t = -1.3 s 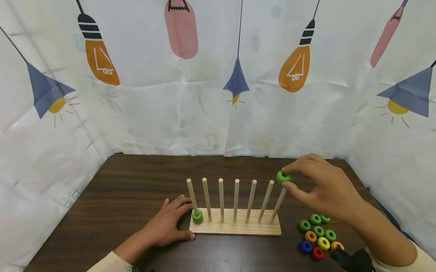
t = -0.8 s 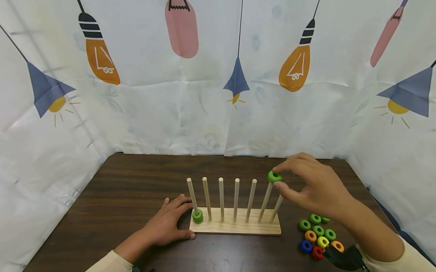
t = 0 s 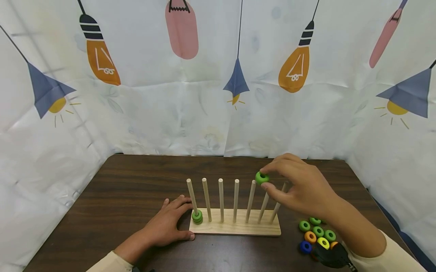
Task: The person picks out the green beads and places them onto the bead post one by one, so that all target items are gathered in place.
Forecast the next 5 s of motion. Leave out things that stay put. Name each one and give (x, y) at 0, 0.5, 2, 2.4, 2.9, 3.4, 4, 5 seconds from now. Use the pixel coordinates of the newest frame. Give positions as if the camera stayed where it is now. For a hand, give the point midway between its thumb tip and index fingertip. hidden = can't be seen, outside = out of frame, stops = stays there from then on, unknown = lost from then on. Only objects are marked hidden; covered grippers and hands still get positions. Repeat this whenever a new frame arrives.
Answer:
green bead: (262, 178) (256, 177) (230, 177) (224, 177) (215, 177) (206, 176) (194, 177) (193, 199)
right hand: (256, 181) (250, 181) (223, 181) (216, 181) (207, 180) (199, 180) (187, 180) (183, 180)

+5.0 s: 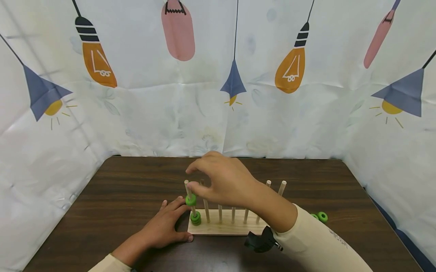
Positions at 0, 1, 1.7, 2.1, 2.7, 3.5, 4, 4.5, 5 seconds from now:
green bead: (191, 200) (194, 213) stops
green bead: (322, 217) (322, 217) (322, 217) (322, 217) (321, 216) (320, 210) (314, 202) (313, 197) (311, 189)
right hand: (181, 181) (260, 173) (301, 189) (314, 206) (316, 219) (314, 214) (308, 207) (308, 201) (307, 194)

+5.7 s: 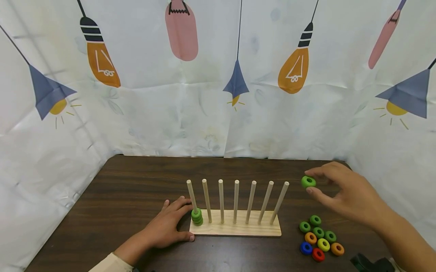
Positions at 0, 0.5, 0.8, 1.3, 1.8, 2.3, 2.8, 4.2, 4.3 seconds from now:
green bead: (309, 182) (302, 180) (297, 180) (291, 180) (284, 179) (276, 180) (270, 180) (254, 179) (252, 179)
right hand: (303, 187) (296, 184) (292, 183) (285, 183) (278, 182) (270, 182) (264, 183) (247, 182) (246, 182)

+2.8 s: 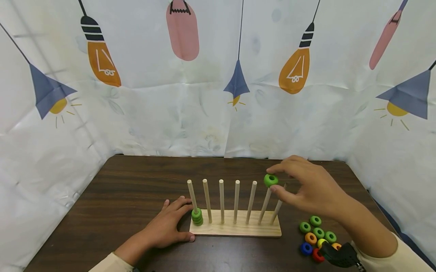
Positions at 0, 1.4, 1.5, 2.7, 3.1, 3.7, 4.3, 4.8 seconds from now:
green bead: (271, 181) (254, 179) (253, 179) (236, 179) (229, 178) (221, 178) (213, 176) (205, 177)
right hand: (264, 183) (248, 182) (247, 182) (228, 181) (221, 181) (213, 181) (204, 179) (197, 180)

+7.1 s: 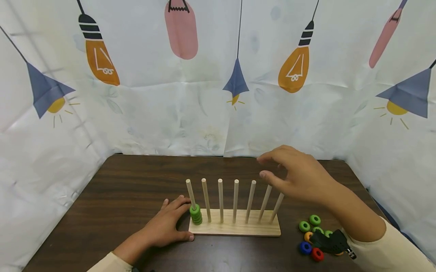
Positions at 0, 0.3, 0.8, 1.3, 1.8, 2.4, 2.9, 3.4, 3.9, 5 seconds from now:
green bead: (315, 220) (315, 220) (315, 220) (315, 220) (315, 220) (313, 220) (312, 216) (311, 211) (309, 198) (304, 181)
right hand: (254, 171) (276, 173) (295, 188) (298, 207) (304, 223) (307, 224) (306, 221) (304, 216) (302, 204) (299, 187)

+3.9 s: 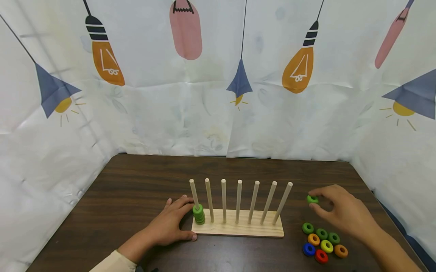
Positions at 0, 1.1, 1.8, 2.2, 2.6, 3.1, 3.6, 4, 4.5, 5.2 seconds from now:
green bead: (313, 199) (308, 182) (301, 179) (295, 179) (289, 179) (282, 179) (275, 179) (269, 179) (262, 179) (250, 179)
right hand: (305, 205) (302, 188) (294, 183) (287, 182) (281, 182) (273, 182) (266, 182) (259, 182) (254, 183) (242, 182)

